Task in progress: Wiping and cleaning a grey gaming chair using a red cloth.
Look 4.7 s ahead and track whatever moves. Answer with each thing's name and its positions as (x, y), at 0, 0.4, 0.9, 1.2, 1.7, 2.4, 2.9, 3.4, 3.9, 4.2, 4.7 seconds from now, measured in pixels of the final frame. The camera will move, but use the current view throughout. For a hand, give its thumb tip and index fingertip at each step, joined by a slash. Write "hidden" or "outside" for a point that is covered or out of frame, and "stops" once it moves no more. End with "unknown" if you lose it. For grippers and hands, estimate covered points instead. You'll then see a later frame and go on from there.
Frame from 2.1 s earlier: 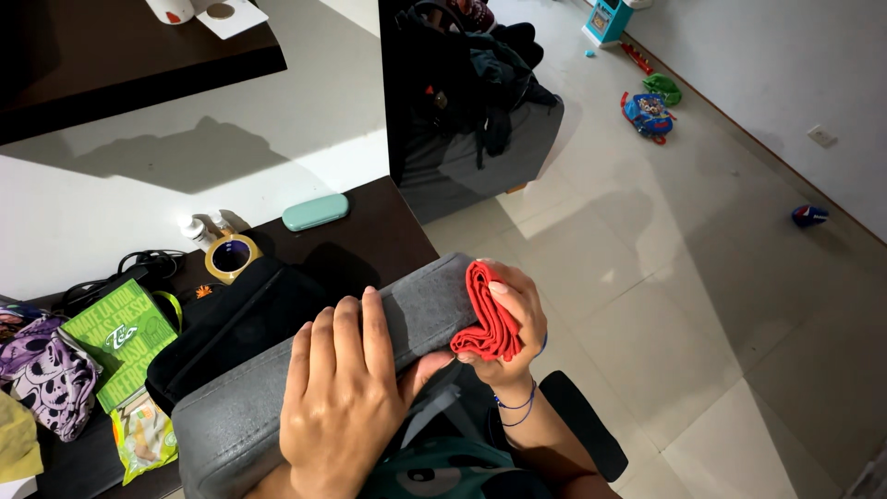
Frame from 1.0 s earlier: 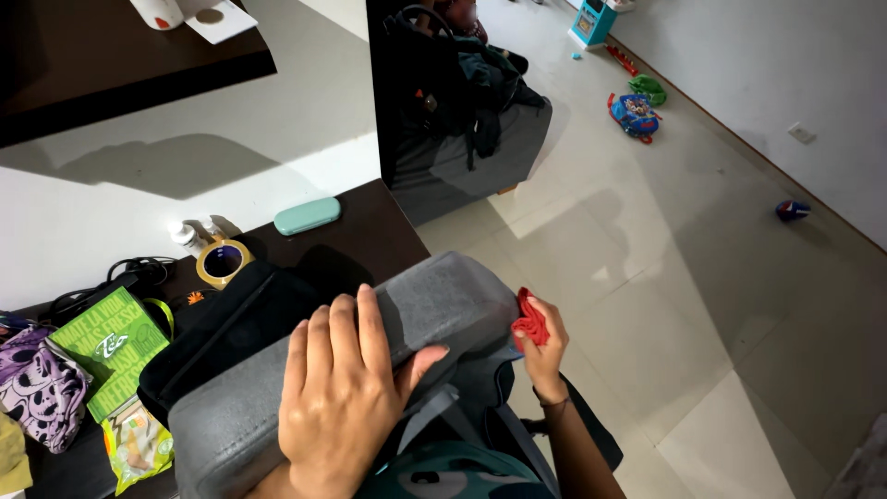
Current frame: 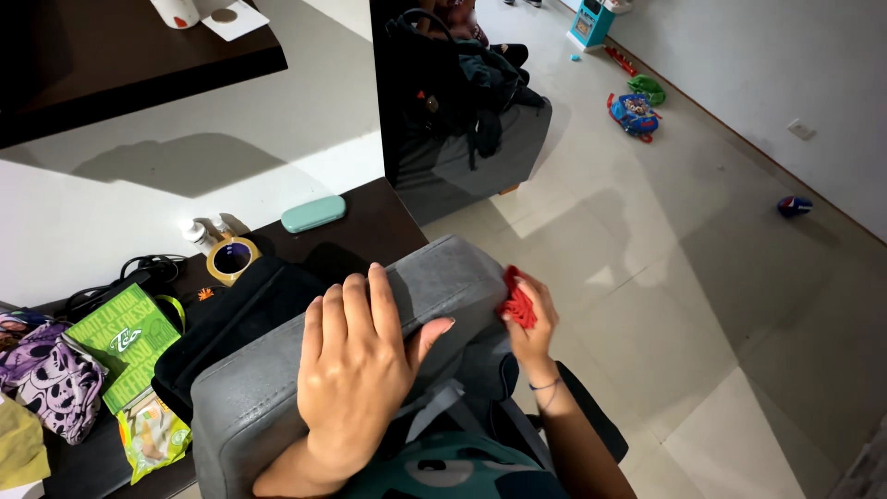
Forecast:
red cloth: (517, 301) (527, 308) (471, 286) (436, 278) (458, 222) (496, 248) (414, 263) (437, 246) (437, 251) (474, 242) (584, 353)
left hand: (449, 309)/(365, 265) (450, 307)/(365, 263) (450, 315)/(364, 265) (464, 326)/(364, 259) (463, 308)/(369, 254) (461, 310)/(368, 264) (456, 318)/(358, 260) (445, 314)/(367, 260) (442, 320)/(371, 263) (477, 299)/(375, 260) (399, 196)/(374, 199)
right hand: (498, 309)/(514, 280) (512, 314)/(526, 286) (443, 303)/(463, 256) (408, 290)/(419, 242) (462, 222)/(430, 212) (485, 246)/(475, 245) (398, 290)/(378, 254) (435, 265)/(413, 224) (430, 273)/(415, 236) (462, 254)/(453, 218) (599, 332)/(572, 326)

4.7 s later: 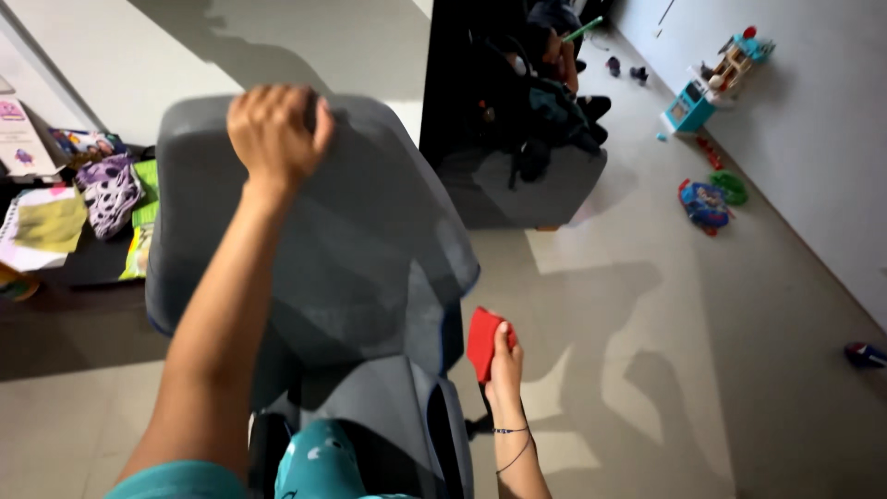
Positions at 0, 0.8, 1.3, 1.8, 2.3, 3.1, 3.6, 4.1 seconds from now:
red cloth: (486, 341) (440, 439) (533, 482) (571, 481) (645, 370) (494, 210) (372, 110) (402, 241)
right hand: (504, 324)/(488, 316) (443, 404)/(428, 414) (532, 443)/(526, 456) (574, 440)/(564, 455) (657, 345)/(638, 349) (484, 198)/(475, 193) (389, 133)/(354, 105) (419, 254)/(405, 262)

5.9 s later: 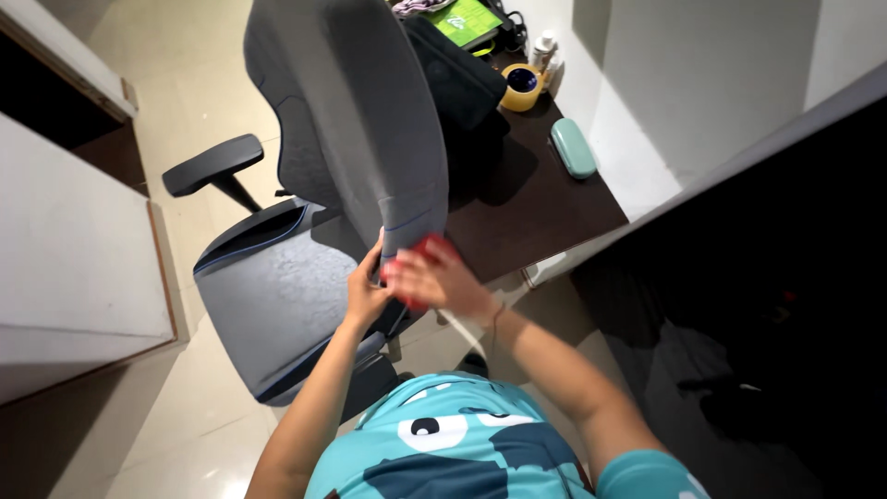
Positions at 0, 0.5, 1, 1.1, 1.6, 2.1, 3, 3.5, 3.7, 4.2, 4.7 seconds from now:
red cloth: (420, 268) (400, 204) (425, 172) (422, 213) (424, 161) (472, 268) (484, 291) (484, 291) (485, 289) (484, 290) (460, 216)
left hand: (413, 284)/(388, 240) (407, 283)/(383, 241) (407, 280)/(386, 239) (402, 276)/(385, 242) (395, 276)/(389, 243) (357, 263)/(369, 257) (440, 356)/(450, 363) (445, 359)/(454, 368) (447, 362)/(457, 371) (442, 361)/(458, 367) (403, 375)/(385, 396)
right hand: (416, 277)/(398, 263) (385, 232)/(357, 224) (418, 193)/(385, 176) (413, 223)/(383, 214) (408, 183)/(385, 165) (469, 276)/(456, 255) (476, 299)/(476, 277) (475, 300)/(475, 276) (477, 297)/(477, 275) (475, 298)/(476, 275) (448, 230)/(444, 206)

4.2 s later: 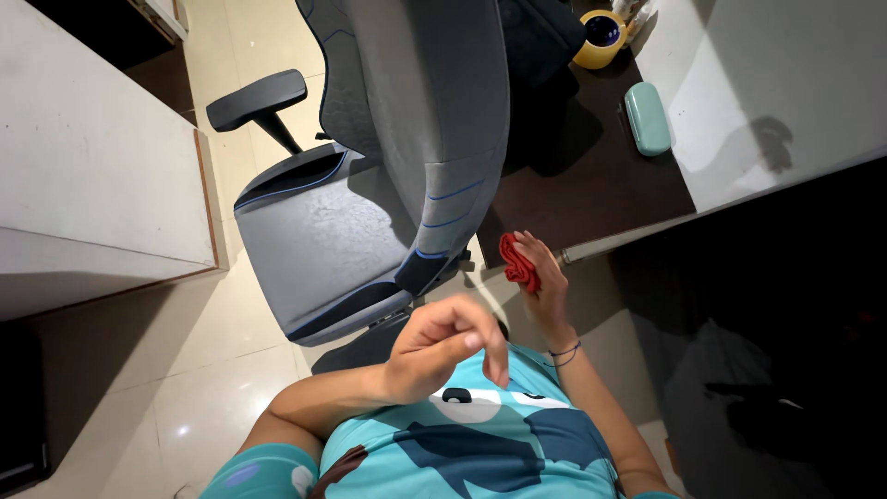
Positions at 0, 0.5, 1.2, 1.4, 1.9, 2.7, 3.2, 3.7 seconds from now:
red cloth: (518, 262) (511, 176) (444, 250) (470, 192) (449, 230) (450, 240) (456, 244) (466, 189)
left hand: (477, 338)/(493, 345) (431, 345)/(407, 363) (377, 285)/(372, 308) (370, 241)/(382, 280) (418, 248)/(403, 197) (420, 232)/(417, 209) (404, 216)/(400, 214) (407, 221)/(405, 218)
right hand: (508, 268)/(512, 244) (495, 191)/(495, 163) (434, 270)/(419, 256) (450, 213)/(443, 185) (432, 245)/(421, 226) (437, 254)/(422, 238) (440, 261)/(424, 245) (444, 209)/(438, 181)

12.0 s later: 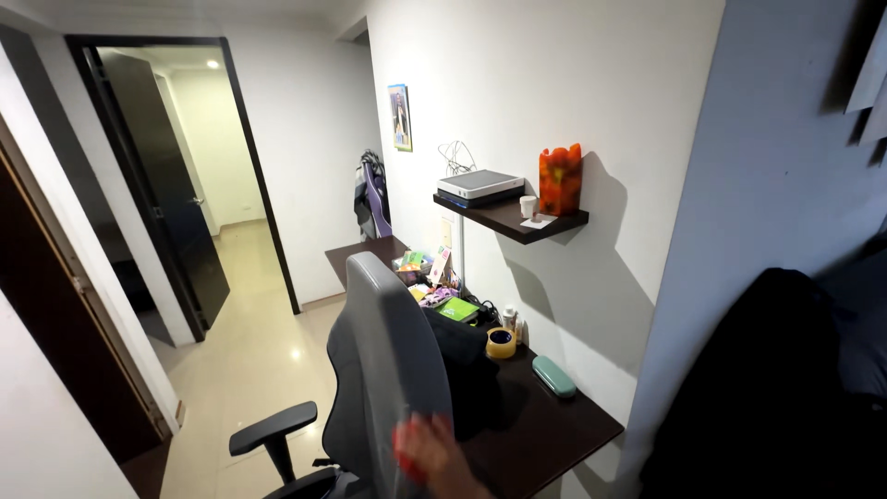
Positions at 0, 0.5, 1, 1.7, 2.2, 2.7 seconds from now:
red cloth: (413, 446) (414, 364) (418, 402) (412, 489) outside (413, 340)
right hand: (415, 454)/(398, 442) (410, 381)/(394, 354) (417, 420)/(397, 392) outside/(384, 490) outside (414, 346)/(396, 327)

